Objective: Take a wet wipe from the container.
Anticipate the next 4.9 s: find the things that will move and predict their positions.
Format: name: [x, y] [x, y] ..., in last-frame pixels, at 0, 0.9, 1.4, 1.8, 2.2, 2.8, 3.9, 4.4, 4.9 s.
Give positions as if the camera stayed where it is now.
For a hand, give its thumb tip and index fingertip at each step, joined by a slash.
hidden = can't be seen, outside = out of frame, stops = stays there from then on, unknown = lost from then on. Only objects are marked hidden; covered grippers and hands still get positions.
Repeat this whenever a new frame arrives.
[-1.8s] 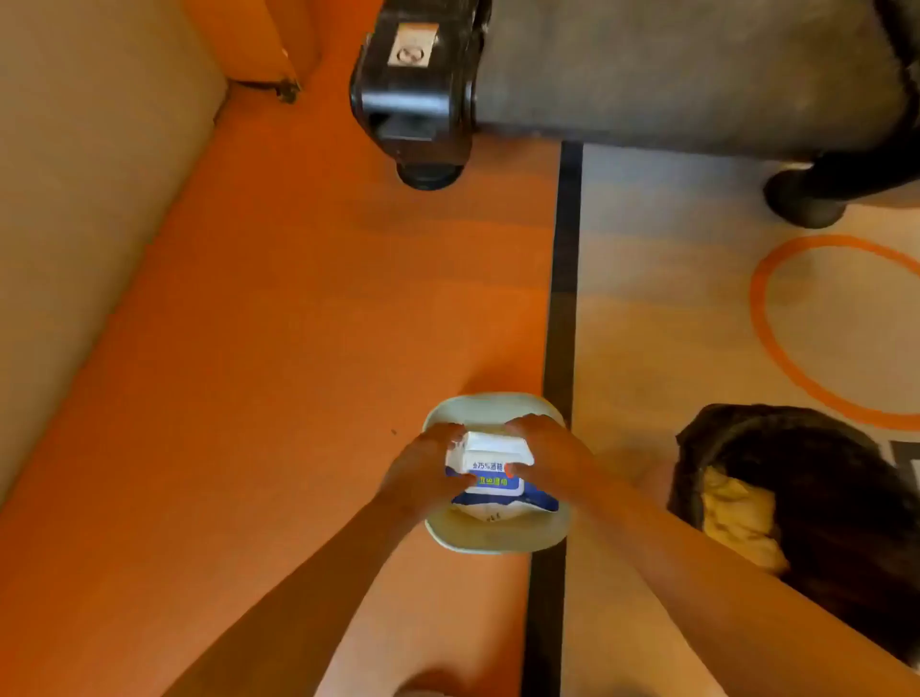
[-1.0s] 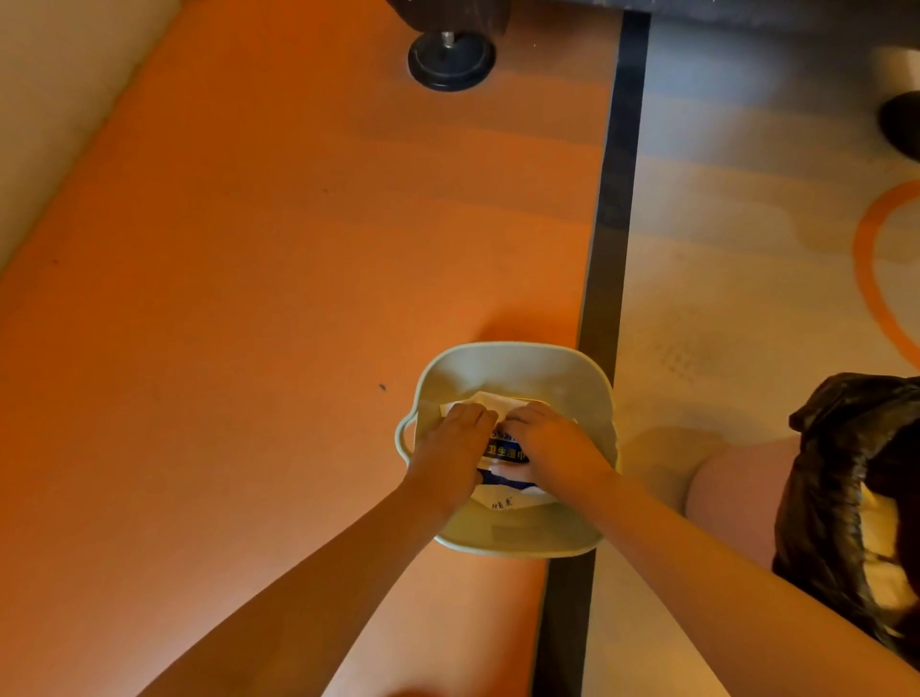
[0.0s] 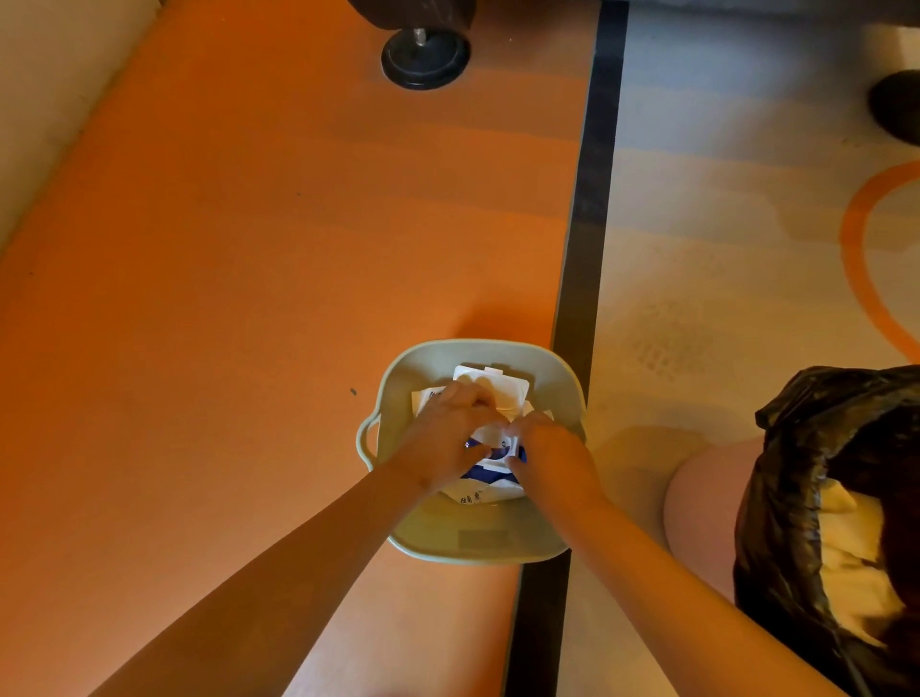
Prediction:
white and blue wet wipe pack: [484, 443] [480, 446] [481, 446] [482, 445] [481, 446] [476, 457] [477, 467] stops
white wet wipe: hidden hidden hidden hidden hidden hidden [475, 444] [503, 420] [505, 466]
left hand: [490, 446]/[508, 422] [512, 439]/[497, 428] [505, 442]/[504, 430] [509, 446]/[507, 432] [500, 433]/[491, 438] [443, 453]/[444, 466] stops
right hand: [513, 445]/[510, 428] [519, 444]/[514, 433] [510, 437]/[516, 424] [525, 445]/[517, 439] [515, 444]/[508, 435] [474, 447]/[472, 431] [482, 434]/[482, 459] [517, 411]/[509, 412] [489, 418]/[483, 421]

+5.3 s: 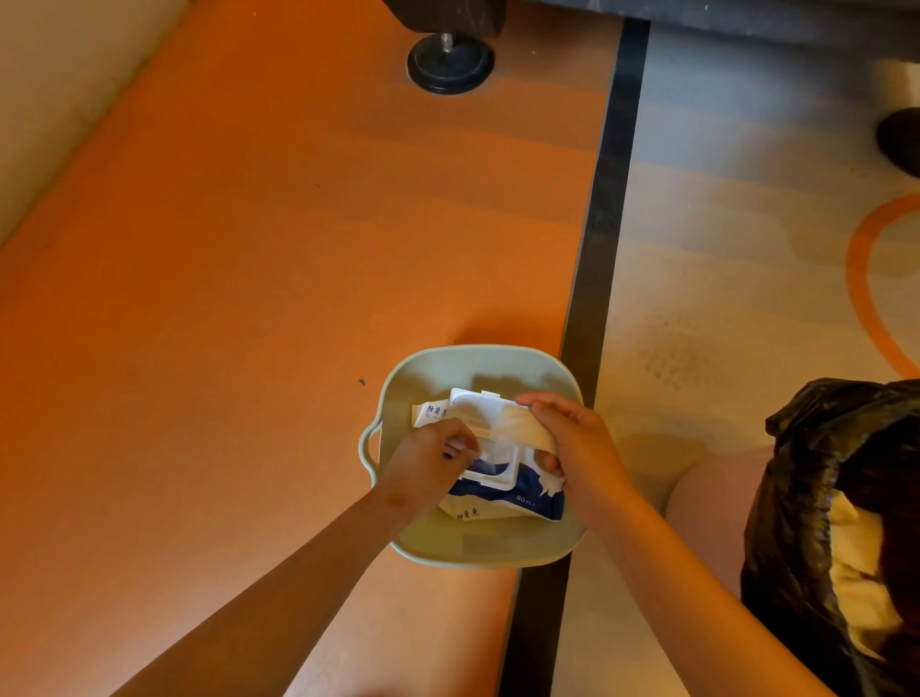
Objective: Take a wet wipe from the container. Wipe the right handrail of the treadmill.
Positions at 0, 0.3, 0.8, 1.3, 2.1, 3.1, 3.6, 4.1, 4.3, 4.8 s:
white and blue wet wipe pack: [484, 461] [478, 458] [474, 450] [475, 449] [450, 447] [450, 447] [450, 447] hidden hidden hidden
white wet wipe: [525, 431] [519, 443] [507, 469] [493, 526] hidden hidden hidden hidden hidden hidden
left hand: [463, 447]/[476, 455] [484, 498]/[506, 462] [478, 483]/[497, 439] [429, 546]/[445, 483] unknown
right hand: [534, 398]/[516, 395] [534, 402]/[518, 380] [509, 424]/[489, 411] [488, 490]/[473, 461] unknown

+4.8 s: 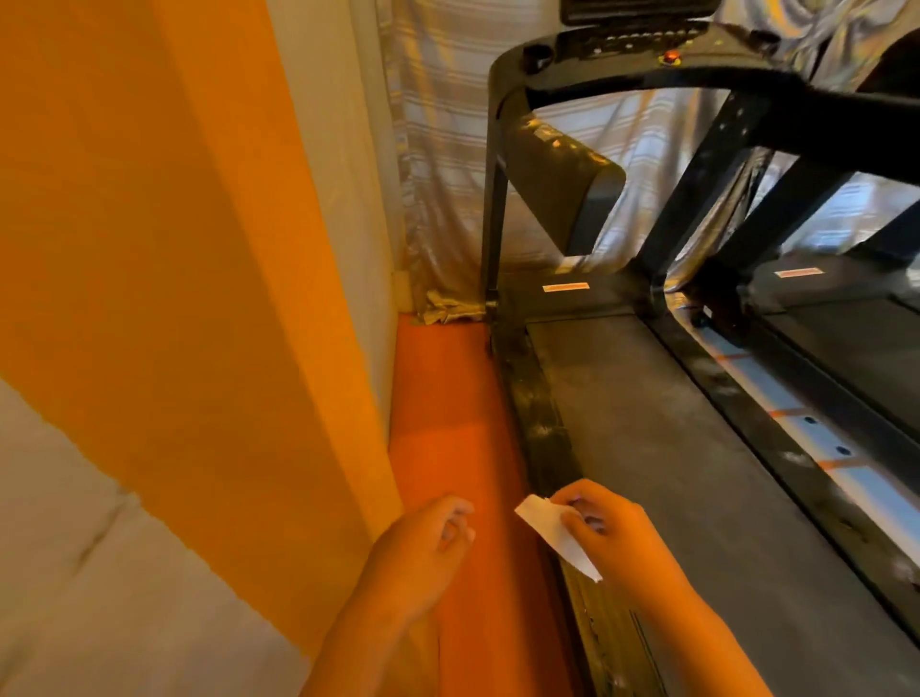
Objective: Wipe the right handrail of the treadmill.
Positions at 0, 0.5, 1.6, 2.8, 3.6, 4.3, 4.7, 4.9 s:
white wet wipe: [555, 533] [537, 322] [459, 205] [480, 164] [500, 152] [466, 146] [460, 151] [455, 152]
left hand: [473, 531]/[481, 512] [510, 313]/[513, 307] [442, 208]/[446, 206] [473, 166]/[478, 166] [506, 150]/[506, 149] [465, 144]/[468, 148] stops
right hand: [558, 517]/[549, 508] [543, 311]/[538, 306] [461, 200]/[461, 200] [485, 163]/[484, 159] [506, 150]/[507, 147] [469, 137]/[473, 145] [458, 147]/[461, 150] [454, 150]/[457, 149]

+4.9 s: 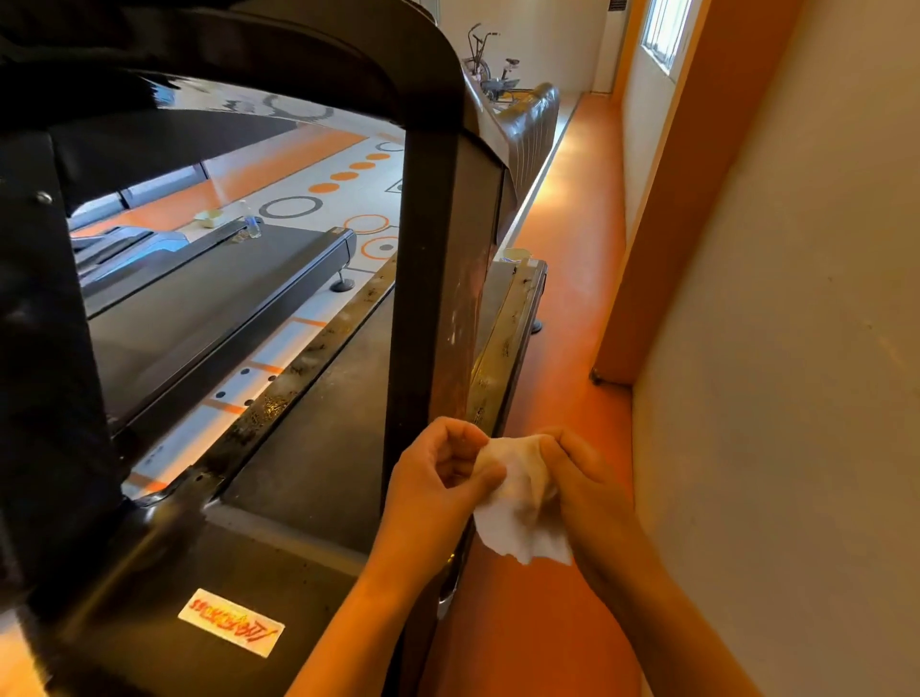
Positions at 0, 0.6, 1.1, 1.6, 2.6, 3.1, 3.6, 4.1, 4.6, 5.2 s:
white wet wipe: [517, 499] [504, 444] [469, 413] [456, 432] [523, 469] [468, 433] [336, 433] [355, 427] [378, 421] [359, 414]
left hand: [504, 466]/[491, 442] [453, 421]/[467, 410] [364, 401]/[369, 379] [384, 408]/[362, 365] [518, 405]/[505, 422] [410, 383]/[409, 401] [307, 435]/[352, 442] [298, 369]/[308, 379] [309, 377]/[300, 385] [324, 392]/[332, 396]
right hand: [539, 437]/[521, 449] [538, 418]/[531, 420] [578, 393]/[563, 387] [511, 388]/[489, 406] [502, 417]/[478, 404] [445, 401]/[451, 411] [331, 365]/[333, 379] [352, 464]/[377, 451] [430, 455]/[441, 450] [349, 365]/[395, 368]

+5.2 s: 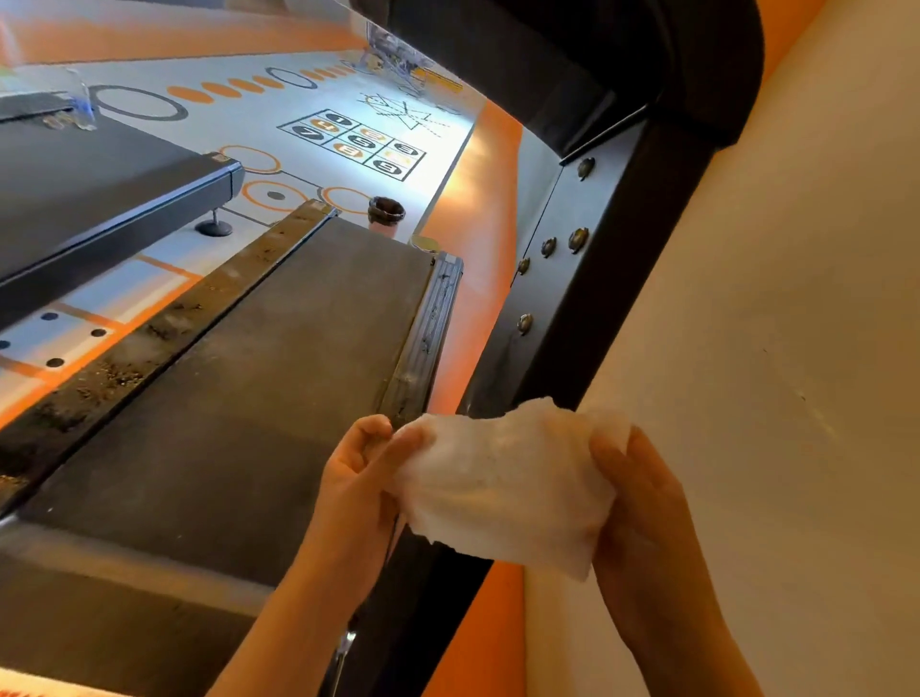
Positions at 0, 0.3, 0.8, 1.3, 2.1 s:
white wet wipe: [506, 483] [514, 464] [546, 428] [559, 434] [545, 394]
left hand: [416, 435]/[407, 435] [411, 417]/[409, 417] [474, 361]/[464, 358] [491, 371]/[505, 369] [563, 356]/[523, 349]
right hand: [581, 437]/[565, 425] [603, 405]/[601, 407] [639, 407]/[637, 403] [636, 419]/[635, 418] [581, 382]/[588, 384]

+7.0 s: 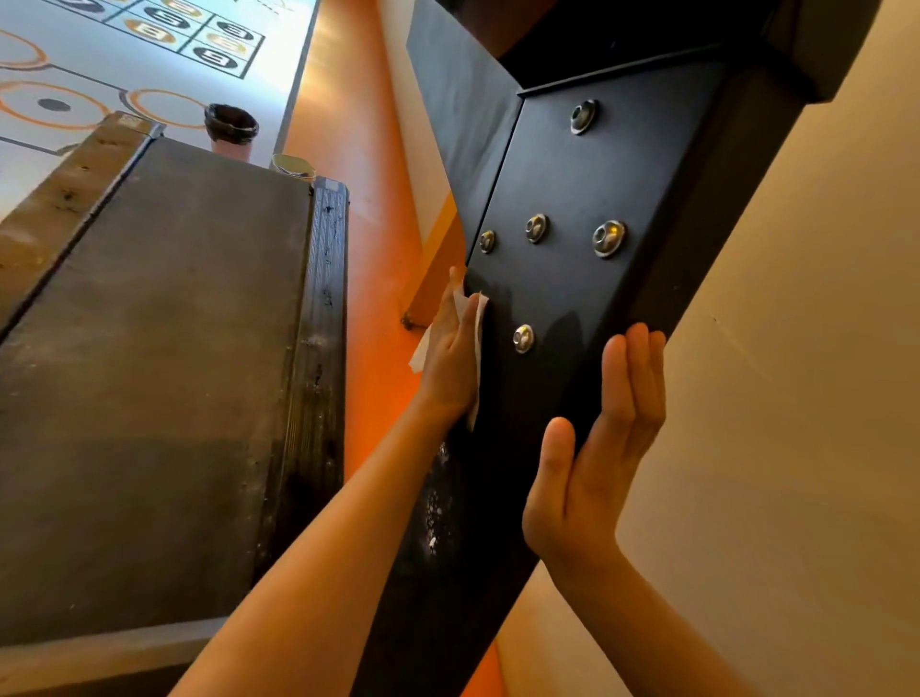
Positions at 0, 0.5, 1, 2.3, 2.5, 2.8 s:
white wet wipe: [453, 349] [450, 405] [461, 483] [448, 491] [463, 547] [443, 477]
left hand: [476, 292]/[455, 271] [501, 375]/[452, 350] [514, 474]/[467, 404] [481, 450]/[460, 441] [509, 522]/[448, 457] [466, 426]/[428, 400]

